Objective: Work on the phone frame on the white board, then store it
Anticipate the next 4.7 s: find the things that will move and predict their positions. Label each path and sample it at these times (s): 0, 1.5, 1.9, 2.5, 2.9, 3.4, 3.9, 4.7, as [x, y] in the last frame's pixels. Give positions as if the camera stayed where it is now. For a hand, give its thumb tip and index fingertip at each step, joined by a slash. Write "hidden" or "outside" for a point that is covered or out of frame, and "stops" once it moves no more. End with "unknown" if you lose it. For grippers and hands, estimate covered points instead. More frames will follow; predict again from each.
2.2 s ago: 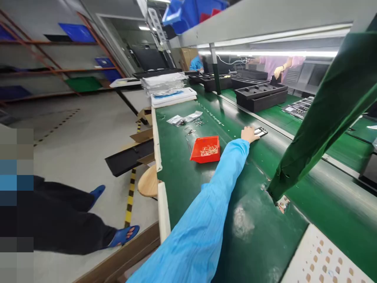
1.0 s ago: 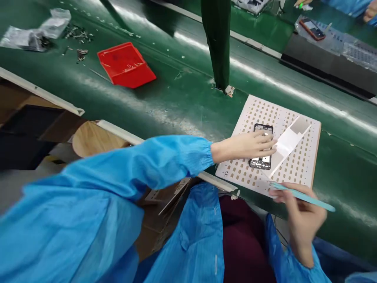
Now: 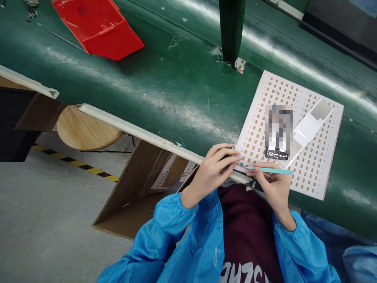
teal tweezers: [270, 170] [324, 121] [311, 122] [309, 122] [336, 143] [323, 145] [327, 143] [316, 105]
left hand: [235, 163]/[244, 160] [162, 173]/[159, 181] [217, 136]/[217, 140] [279, 116]/[283, 114] [285, 125]/[291, 125] [281, 143]/[294, 143] [282, 143]/[295, 143] [274, 109]/[283, 111]
right hand: [255, 168]/[255, 168] [307, 112]/[306, 115] [298, 112]/[296, 117] [298, 113]/[295, 116] [323, 133]/[318, 135] [312, 136]/[306, 138] [316, 137]/[311, 138] [302, 105]/[297, 109]

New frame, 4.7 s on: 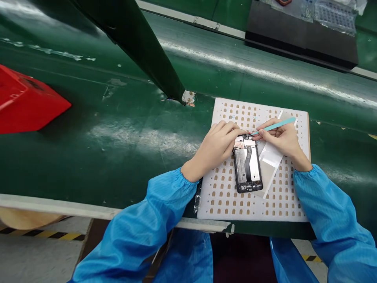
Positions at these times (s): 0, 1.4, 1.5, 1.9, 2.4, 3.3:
teal tweezers: [275, 126] [272, 137] [272, 138] [274, 139] [328, 182] [330, 193]
left hand: [235, 136]/[247, 135] [237, 138]/[248, 135] [237, 138]/[248, 135] [235, 138]/[248, 135] [257, 174]/[271, 176] [257, 165]/[239, 138]
right hand: [258, 131]/[259, 130] [258, 138]/[255, 138] [258, 138]/[255, 138] [263, 138]/[260, 139] [309, 176]/[305, 173] [316, 186]/[310, 182]

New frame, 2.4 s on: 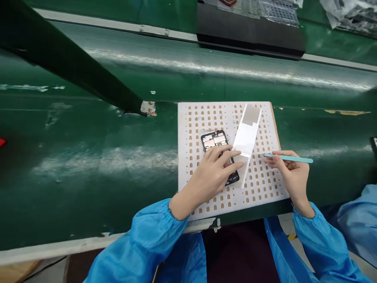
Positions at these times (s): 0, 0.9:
teal tweezers: [289, 158] [296, 167]
left hand: [230, 166]/[243, 165] [231, 158]/[208, 137]
right hand: [273, 156]/[273, 155] [283, 164]/[279, 162]

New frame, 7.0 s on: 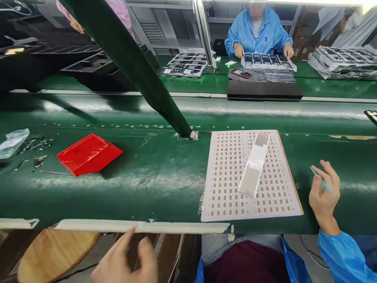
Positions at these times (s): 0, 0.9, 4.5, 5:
white board with rows of tan cutouts: [250, 173] [251, 174] outside [163, 268]
left hand: [149, 238]/[136, 224] [209, 202]/[201, 190] outside [175, 255]/[170, 253]
right hand: [319, 177]/[313, 169] [255, 169]/[266, 165] unknown

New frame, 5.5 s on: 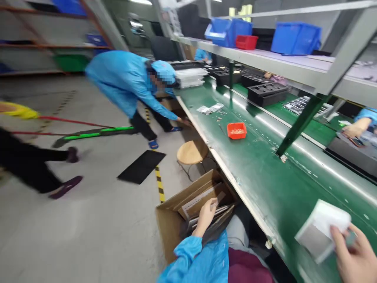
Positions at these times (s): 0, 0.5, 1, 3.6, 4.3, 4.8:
white backing strip with grey stickers: [323, 230] [286, 209] [286, 242] [201, 200] [222, 193] [281, 204]
teal tweezers: hidden hidden [310, 229] [338, 268] [277, 232] [296, 229]
left hand: [218, 202]/[219, 200] [288, 213]/[285, 202] [286, 214]/[300, 226] [207, 206]/[205, 203] [220, 193]/[221, 187] [276, 212]/[274, 186]
right hand: [325, 222]/[332, 223] [292, 219]/[286, 209] [304, 229]/[290, 221] [328, 255]/[321, 249] [265, 227]/[266, 214] [286, 222]/[282, 208]

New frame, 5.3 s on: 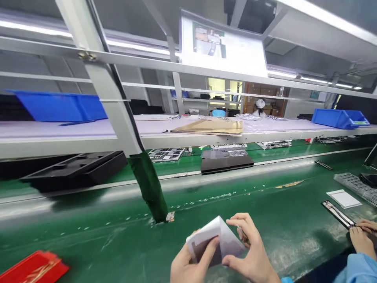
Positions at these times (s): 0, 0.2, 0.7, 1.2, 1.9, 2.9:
white backing strip with grey stickers: [214, 242] [234, 217] [303, 206] [319, 230] [258, 227] [236, 255]
teal tweezers: [260, 255] [279, 245] [319, 224] [339, 249] [279, 239] [258, 257]
clear plastic zip bag: [252, 126] [252, 126] [252, 126] [258, 126] [230, 280] outside
left hand: [220, 234]/[215, 230] [235, 208]/[231, 208] [282, 150]/[278, 143] [268, 139]/[270, 138] [234, 272]/[228, 269] [216, 274]/[224, 262]
right hand: [219, 263]/[225, 229] [241, 232]/[241, 235] [302, 209]/[300, 221] [321, 235]/[323, 251] [270, 231]/[266, 224] [244, 254]/[246, 255]

